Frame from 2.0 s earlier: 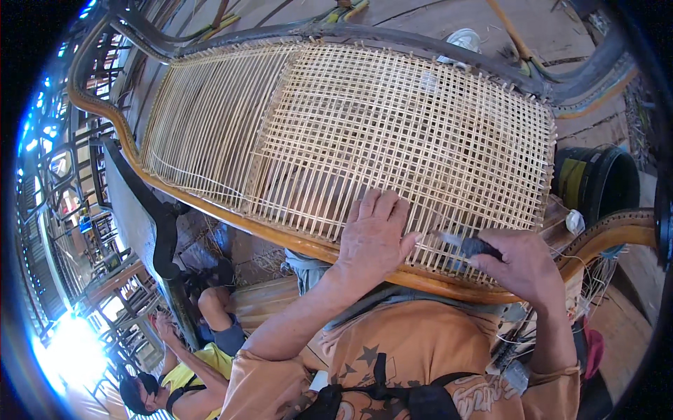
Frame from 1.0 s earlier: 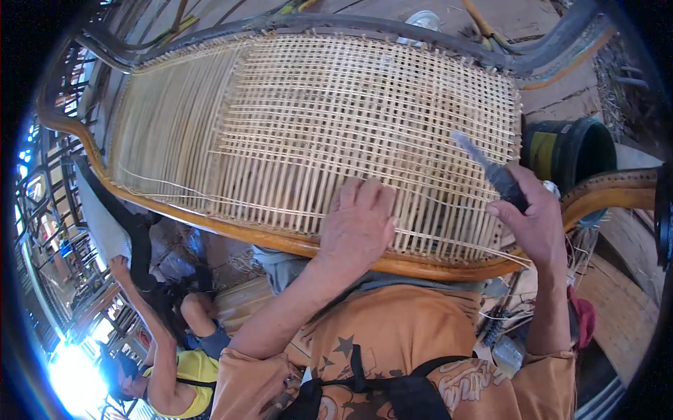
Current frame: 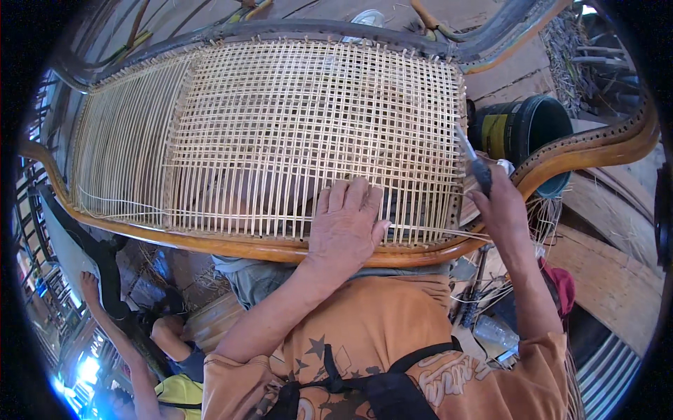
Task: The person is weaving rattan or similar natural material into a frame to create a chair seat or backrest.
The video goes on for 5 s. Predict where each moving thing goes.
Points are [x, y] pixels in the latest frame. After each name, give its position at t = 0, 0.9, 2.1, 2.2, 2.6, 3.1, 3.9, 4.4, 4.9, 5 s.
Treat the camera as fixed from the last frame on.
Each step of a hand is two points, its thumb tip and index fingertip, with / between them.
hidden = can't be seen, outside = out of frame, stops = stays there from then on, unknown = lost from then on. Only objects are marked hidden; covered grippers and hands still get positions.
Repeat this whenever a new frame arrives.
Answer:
knife with dark wrapped handle: [475, 164] [437, 222] [468, 214] [468, 196] [446, 228] [457, 197] [388, 191] [361, 189] [348, 186] [343, 181]
left hand: [381, 225]/[377, 193] [382, 225]/[377, 193] [338, 233]/[336, 219] [337, 234]/[335, 220] [340, 237]/[340, 226] [339, 237]/[338, 227] [166, 227]/[152, 220] [166, 229]/[153, 223] [170, 225]/[159, 216] [172, 225]/[161, 216]
right hand: [475, 192]/[489, 175] [455, 214]/[458, 212] [482, 205]/[487, 207] [483, 203]/[486, 202] [465, 213]/[468, 215] [475, 200]/[478, 201] [407, 198]/[407, 194] [375, 202]/[377, 192] [368, 186]/[362, 176] [365, 187]/[361, 176]

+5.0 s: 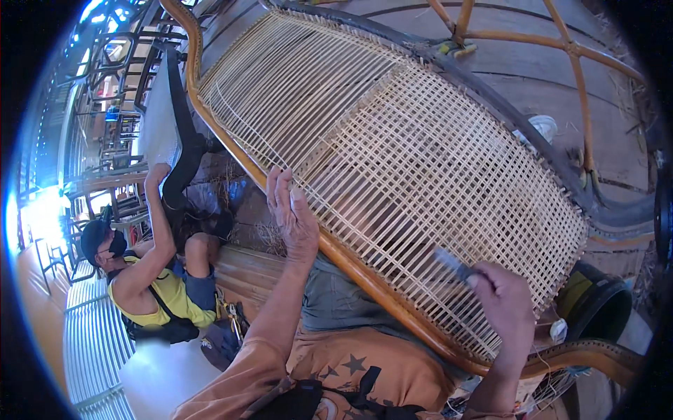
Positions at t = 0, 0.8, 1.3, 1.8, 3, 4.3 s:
knife with dark wrapped handle: [461, 269] [425, 352] [345, 308] [437, 287] [486, 256] [503, 268]
small metal hammer: hidden hidden [471, 390] outside [476, 335] [472, 353]
left hand: [297, 191]/[289, 173] [414, 367]/[430, 332] [346, 326]/[355, 274] [458, 287]/[460, 263] [515, 258]/[497, 259] [528, 270]/[512, 269]
right hand: [473, 286]/[475, 274] [486, 390]/[489, 381] [476, 383]/[480, 384] outside [478, 346]/[483, 340] [475, 361]/[481, 352]

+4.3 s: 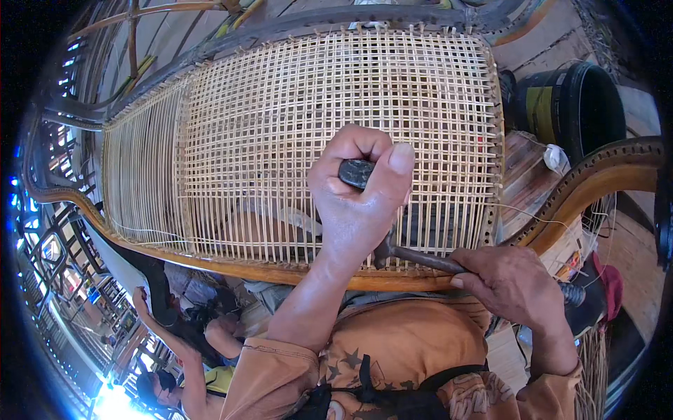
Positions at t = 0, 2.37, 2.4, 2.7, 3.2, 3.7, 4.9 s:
knife with dark wrapped handle: [360, 174] [267, 205] [264, 206] [270, 182] [242, 185] [243, 195] [294, 180]
small metal hammer: [457, 268] [445, 266] [441, 266] [423, 261] [408, 257] [402, 259] [426, 255]
left hand: [397, 147]/[383, 163] [242, 170]/[247, 184] [248, 170]/[252, 184] [284, 146]/[286, 160] [239, 142]/[248, 165] [260, 154]/[265, 172] [311, 144]/[312, 161]
right hand: [461, 279]/[465, 261] [448, 278]/[457, 265] [442, 278]/[452, 264] [422, 269]/[432, 256] [407, 267]/[415, 255] [402, 268]/[410, 255] [425, 268]/[431, 253]

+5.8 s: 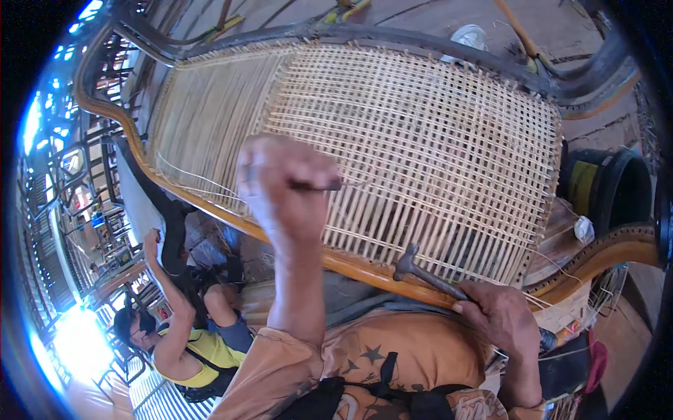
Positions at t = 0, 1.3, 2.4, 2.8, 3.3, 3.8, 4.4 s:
knife with dark wrapped handle: [300, 183] [311, 148] [331, 161] [345, 168] [325, 151] [332, 143] [322, 133]
small metal hammer: [465, 298] [428, 252] [427, 249] [430, 262] [431, 250] [432, 237] [416, 233]
left hand: [278, 148]/[296, 166] [331, 116]/[336, 130] [351, 132]/[350, 147] [363, 138]/[359, 152] [334, 114]/[336, 132] [343, 105]/[343, 124] [327, 92]/[329, 112]
right hand: [459, 305]/[466, 288] [423, 262]/[430, 249] [418, 259]/[425, 248] [424, 271]/[435, 263] [424, 256]/[437, 254] [423, 242]/[438, 242] [408, 239]/[425, 238]

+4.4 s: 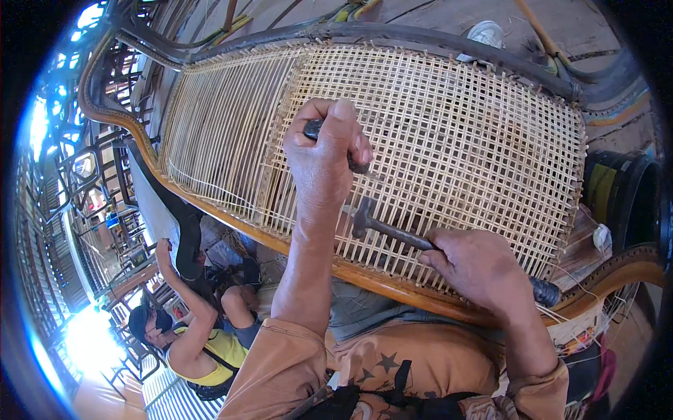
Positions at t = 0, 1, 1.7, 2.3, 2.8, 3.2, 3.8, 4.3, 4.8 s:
knife with dark wrapped handle: [336, 147] [329, 135] [265, 222] [335, 158] [327, 158] [258, 257] [462, 338] [527, 370] [523, 357]
small metal hammer: [436, 248] [451, 223] [468, 273] [429, 256] [425, 257] [504, 341] [525, 358] [562, 351] [564, 346]
left hand: [340, 101]/[343, 123] [336, 96]/[337, 113] [204, 214]/[195, 211] [351, 121]/[347, 136] [341, 120]/[337, 137] [224, 236]/[232, 238] [473, 402]/[479, 391] [523, 385]/[538, 376] [504, 351]/[509, 349]
right hand: [429, 255]/[445, 252] [446, 232]/[460, 231] [460, 270]/[471, 265] [425, 264]/[440, 258] [417, 264]/[431, 259] [497, 348]/[511, 332] [515, 359]/[513, 363] [546, 346]/[551, 346] [504, 364]/[505, 362]

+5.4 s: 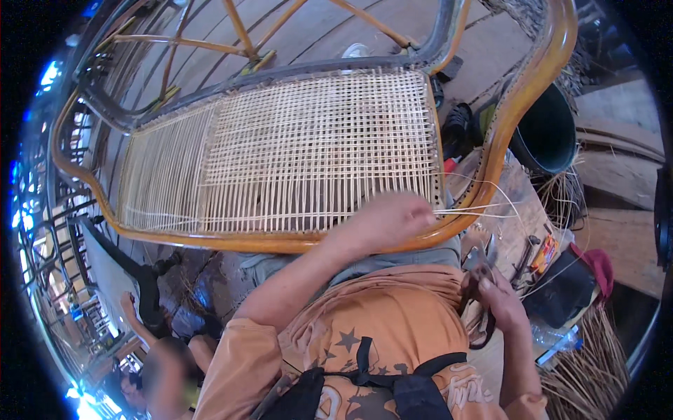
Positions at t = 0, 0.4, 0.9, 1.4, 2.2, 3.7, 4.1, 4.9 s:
black-handled scissors: [484, 294] [470, 259] [465, 249] [466, 245] [490, 273] [480, 281] stops
white-tipped glue stick: hidden hidden hidden hidden hidden [534, 166] [465, 195] [447, 186]
left hand: [431, 230]/[427, 224] [425, 182]/[422, 178] [431, 181]/[431, 176] [428, 182]/[428, 176] [427, 183]/[423, 176] [424, 178]/[421, 181] stops
right hand: [486, 280]/[473, 267] [450, 202]/[450, 231] [448, 194]/[450, 229] [448, 199]/[455, 230] [496, 230]/[501, 224] [535, 179]/[537, 173] [483, 208]/[479, 202] [463, 198]/[458, 194]

